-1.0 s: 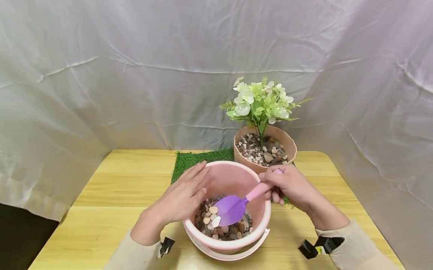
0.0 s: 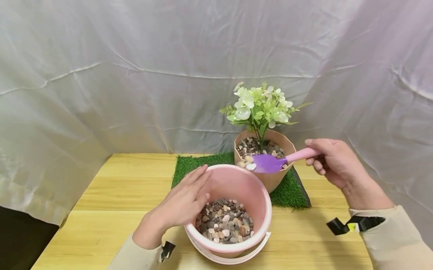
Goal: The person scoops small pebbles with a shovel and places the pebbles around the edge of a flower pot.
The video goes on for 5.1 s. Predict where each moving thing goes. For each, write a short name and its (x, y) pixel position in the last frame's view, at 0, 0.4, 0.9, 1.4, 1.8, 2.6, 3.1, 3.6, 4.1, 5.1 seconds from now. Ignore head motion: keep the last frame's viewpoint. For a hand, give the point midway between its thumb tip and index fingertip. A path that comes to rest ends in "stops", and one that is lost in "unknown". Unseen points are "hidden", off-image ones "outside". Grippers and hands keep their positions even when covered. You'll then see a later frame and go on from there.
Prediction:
small purple shovel with pink handle: (281, 161) (297, 146) (297, 140) (299, 137) (302, 144) (238, 199) (236, 196) (241, 206) (240, 211) (239, 212)
right hand: (303, 146) (319, 135) (316, 129) (319, 128) (326, 134) (247, 190) (242, 196) stops

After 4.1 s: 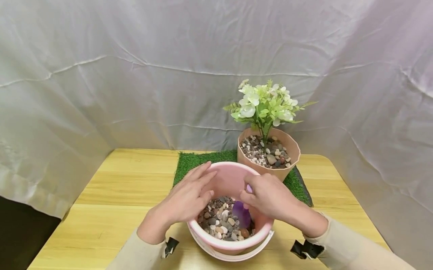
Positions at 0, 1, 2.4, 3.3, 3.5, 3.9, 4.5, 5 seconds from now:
small purple shovel with pink handle: (244, 209) (243, 209) (231, 215) (232, 208) (233, 208) (233, 203) (233, 199) (234, 199)
right hand: (247, 193) (249, 193) (241, 195) (247, 188) (249, 188) (251, 185) (253, 181) (254, 181)

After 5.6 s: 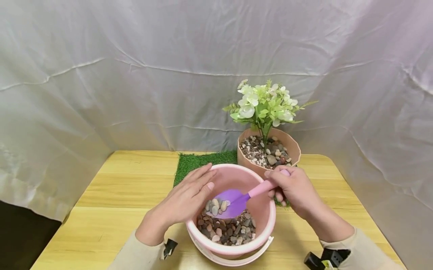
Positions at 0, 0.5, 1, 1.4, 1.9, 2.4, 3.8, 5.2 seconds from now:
small purple shovel with pink handle: (246, 197) (291, 155) (317, 148) (319, 145) (307, 142) (254, 188) (231, 208) (225, 212)
right hand: (267, 179) (315, 140) (340, 136) (343, 132) (335, 133) (277, 176) (240, 199) (234, 196)

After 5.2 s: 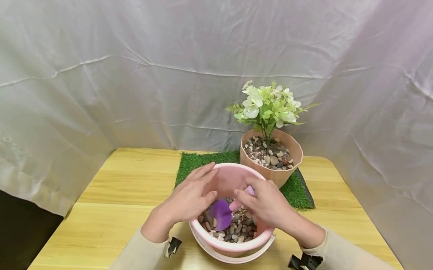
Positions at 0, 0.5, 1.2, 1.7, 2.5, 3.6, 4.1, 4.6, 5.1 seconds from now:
small purple shovel with pink handle: (228, 210) (227, 211) (251, 191) (241, 194) (245, 200) (235, 212) (232, 213) (238, 211) (248, 208)
right hand: (238, 194) (237, 196) (262, 178) (248, 187) (250, 191) (239, 195) (243, 194) (254, 191) (268, 192)

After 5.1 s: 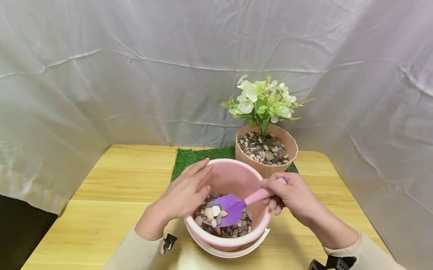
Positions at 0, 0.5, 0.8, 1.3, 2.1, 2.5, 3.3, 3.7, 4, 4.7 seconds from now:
small purple shovel with pink handle: (242, 204) (252, 201) (259, 198) (278, 174) (312, 149) (313, 150) (320, 145) (320, 144) (313, 144) (243, 192)
right hand: (263, 188) (276, 187) (281, 184) (303, 158) (337, 139) (338, 141) (345, 137) (346, 134) (341, 136) (250, 186)

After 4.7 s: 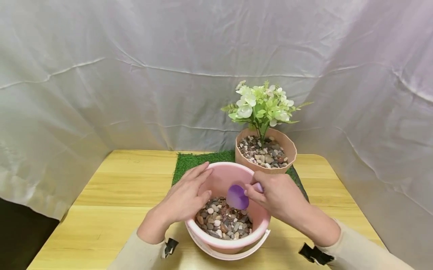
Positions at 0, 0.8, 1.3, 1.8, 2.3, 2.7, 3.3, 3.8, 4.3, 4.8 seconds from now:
small purple shovel with pink handle: (244, 194) (227, 205) (227, 211) (238, 204) (258, 191) (282, 167) (312, 149) (307, 150) (265, 177) (318, 183)
right hand: (250, 188) (237, 191) (241, 194) (258, 187) (277, 176) (304, 156) (336, 143) (331, 146) (293, 176) (351, 183)

